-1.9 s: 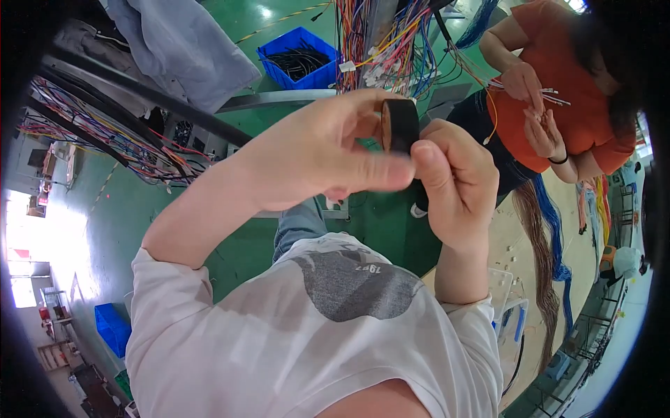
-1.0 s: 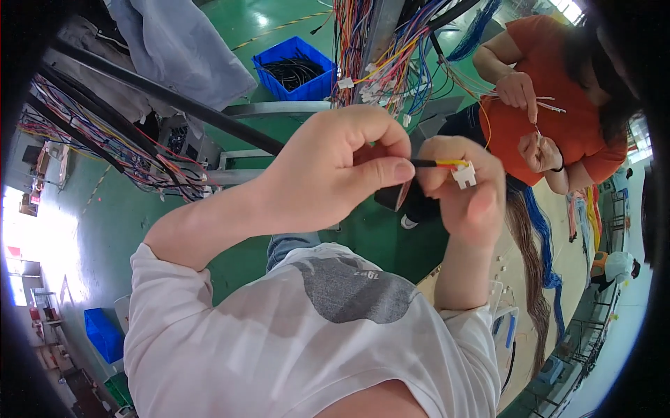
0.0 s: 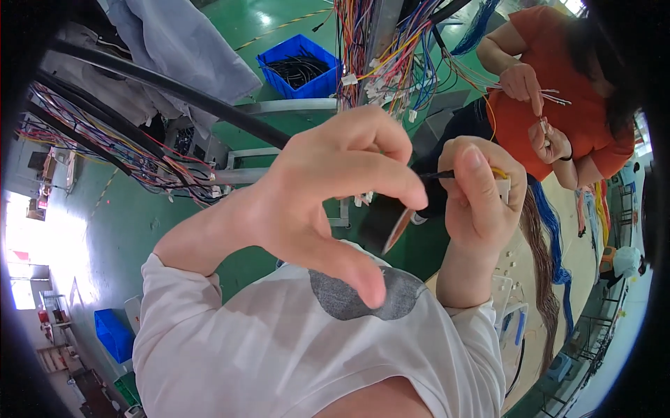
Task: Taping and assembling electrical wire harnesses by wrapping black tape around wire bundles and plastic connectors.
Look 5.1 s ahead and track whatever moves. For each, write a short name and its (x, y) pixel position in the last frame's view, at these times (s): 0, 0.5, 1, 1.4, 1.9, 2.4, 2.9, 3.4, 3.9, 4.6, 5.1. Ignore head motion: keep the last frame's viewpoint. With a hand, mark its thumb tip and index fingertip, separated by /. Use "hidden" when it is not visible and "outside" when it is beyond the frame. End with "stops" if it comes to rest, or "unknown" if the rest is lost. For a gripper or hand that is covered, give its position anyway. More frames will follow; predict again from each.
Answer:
black tape roll: (385, 225) (367, 111) (379, 132) (345, 200) (379, 147) (378, 167) (378, 179) (381, 180) (408, 166) (416, 161) (422, 157)
black-sleeved wire harness with white connectors: (429, 176) (430, 162) (396, 162) (422, 160) (388, 105) (394, 132) (341, 141) (346, 142) (355, 138) (348, 166) (377, 164)
left hand: (391, 265)/(408, 185) (416, 177)/(400, 98) (385, 175)/(396, 101) (369, 231)/(389, 130) (375, 124)/(369, 124) (381, 144)/(379, 135) (368, 58)/(388, 59) (341, 84)/(358, 45) (354, 98)/(358, 90) (362, 130)/(354, 133) (361, 166)/(363, 162)
right hand: (469, 158)/(447, 149) (472, 147)/(448, 153) (450, 145)/(427, 143) (482, 110)/(476, 156) (376, 144)/(393, 115) (378, 160)/(377, 154) (395, 174)/(382, 171) (388, 161)/(388, 165) (424, 165)/(419, 153) (354, 165)/(345, 166) (401, 172)/(399, 154)

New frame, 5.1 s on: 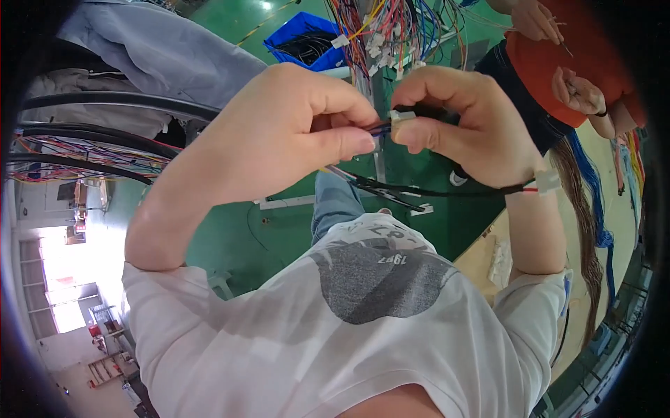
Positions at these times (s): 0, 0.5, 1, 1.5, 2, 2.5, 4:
black tape roll: (427, 115) (460, 143) (461, 134) (464, 145) (397, 82) (390, 68) hidden
black-sleeved wire harness with white connectors: (377, 131) (391, 139) (402, 139) (397, 146) (386, 82) (377, 69) (291, 98)
left hand: (358, 136)/(362, 131) (360, 138)/(366, 128) (369, 147)/(367, 142) (377, 150)/(365, 151) (375, 94)/(369, 86) (375, 102)/(371, 87) (423, 110)/(410, 95)
right hand: (404, 135)/(401, 115) (420, 160)/(430, 141) (425, 155)/(439, 142) (428, 170)/(435, 150) (412, 82)/(394, 69) (428, 47)/(387, 48) (427, 78)/(442, 38)

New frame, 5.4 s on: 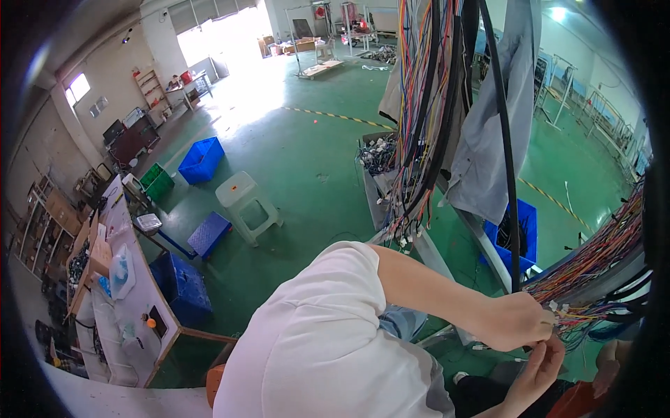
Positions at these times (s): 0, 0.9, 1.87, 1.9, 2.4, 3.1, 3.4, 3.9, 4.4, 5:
black tape roll: hidden (521, 360) (568, 325) (569, 327) (567, 313) (549, 352) (531, 369) (529, 365) (514, 366) (533, 369)
black-sleeved wire harness with white connectors: (516, 280) (527, 283) (549, 329) (549, 331) (541, 339) (540, 368) (536, 356) (529, 355) (525, 351) (540, 360)
left hand: (528, 346)/(530, 339) (523, 266)/(512, 239) (543, 334)/(575, 317) (543, 335)/(576, 316) (575, 330)/(565, 339) (524, 359)/(536, 350) (523, 351)/(532, 343) (514, 350)/(518, 341) (508, 344)/(521, 334) (525, 350)/(537, 347)
right hand: (549, 342)/(545, 343) (543, 358)/(543, 363) (570, 341)/(572, 330) (571, 343)/(574, 330) (554, 360)/(573, 348) (560, 370)/(571, 353) (562, 371)/(573, 354) (557, 370)/(569, 353) (541, 369)/(553, 356) (555, 377)/(563, 367)

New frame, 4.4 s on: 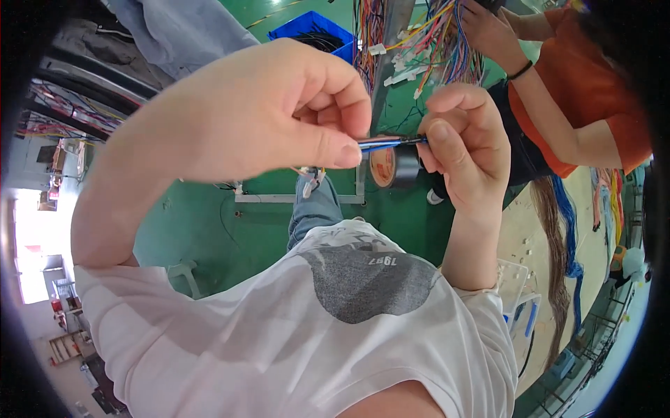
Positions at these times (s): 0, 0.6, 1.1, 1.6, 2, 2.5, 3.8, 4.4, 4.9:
black tape roll: (394, 166) (424, 143) (298, 96) (302, 96) (344, 96) (314, 110) (332, 119) (321, 106) (327, 115)
black-sleeved wire harness with white connectors: (377, 143) (418, 123) (276, 82) (278, 84) (321, 92) (290, 105) (312, 109) (303, 107) (309, 108)
left hand: (338, 169)/(341, 138) (379, 138)/(386, 120) (260, 95)/(259, 90) (261, 95)/(263, 88) (313, 99)/(311, 92) (282, 108)/(278, 103) (307, 116)/(306, 113) (297, 110)/(297, 109) (304, 110)/(302, 109)
right hand: (438, 128)/(434, 98) (472, 116)/(469, 94) (573, 252)/(569, 244) (563, 303)/(554, 284) (434, 366)/(450, 281) outside unknown

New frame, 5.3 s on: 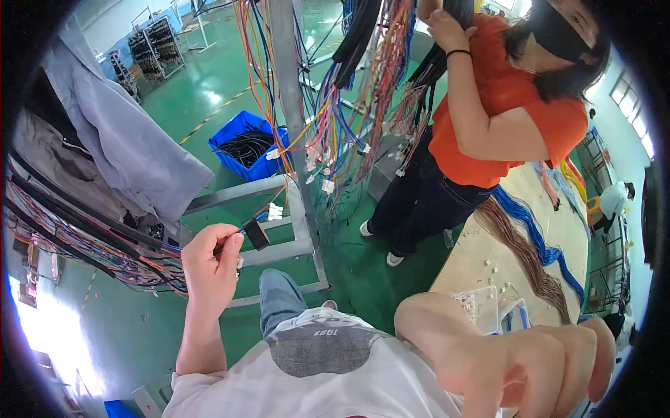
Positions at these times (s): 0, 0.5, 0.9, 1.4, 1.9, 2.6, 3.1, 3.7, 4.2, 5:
black tape roll: (255, 234) (256, 234) (283, 228) (290, 210) (263, 273) (309, 241) (264, 264) (266, 257) (267, 253) (218, 259)
black-sleeved wire harness with white connectors: (240, 232) (241, 229) (258, 236) (189, 244) (183, 241) (328, 262) (325, 290) (261, 272) (188, 281) (217, 240)
left hand: (238, 235)/(236, 235) (236, 233)/(236, 232) (273, 243)/(262, 230) (292, 229)/(284, 192) (286, 321)/(288, 228) (316, 276)/(307, 258) (293, 301)/(289, 234) (268, 291)/(251, 274) (280, 286)/(251, 236) (223, 261)/(208, 247)

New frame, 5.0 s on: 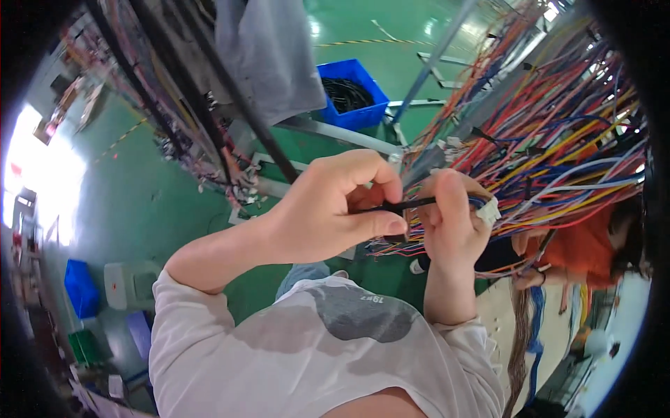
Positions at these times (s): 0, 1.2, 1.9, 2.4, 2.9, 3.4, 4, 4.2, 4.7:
black tape roll: (395, 225) (402, 230) (391, 266) (386, 206) (338, 278) (386, 179) (385, 197) (397, 180) (372, 266)
black-sleeved wire harness with white connectors: (403, 205) (404, 238) (417, 237) (365, 227) (404, 249) (460, 240) (394, 226) (425, 235) (402, 239)
left hand: (398, 229)/(391, 206) (397, 264)/(427, 208) (391, 271)/(409, 230) (373, 229)/(403, 187) (328, 328)/(382, 254) (409, 233)/(421, 178) (381, 241)/(412, 182) (407, 251)/(432, 189) (350, 297)/(394, 234)
right hand: (443, 175)/(435, 196) (435, 232)/(416, 243) (477, 220)/(468, 264) (385, 226)/(395, 242) (440, 218)/(420, 269) (435, 211)/(405, 236) (436, 217)/(416, 252) (464, 216)/(442, 263) (488, 216)/(470, 274)

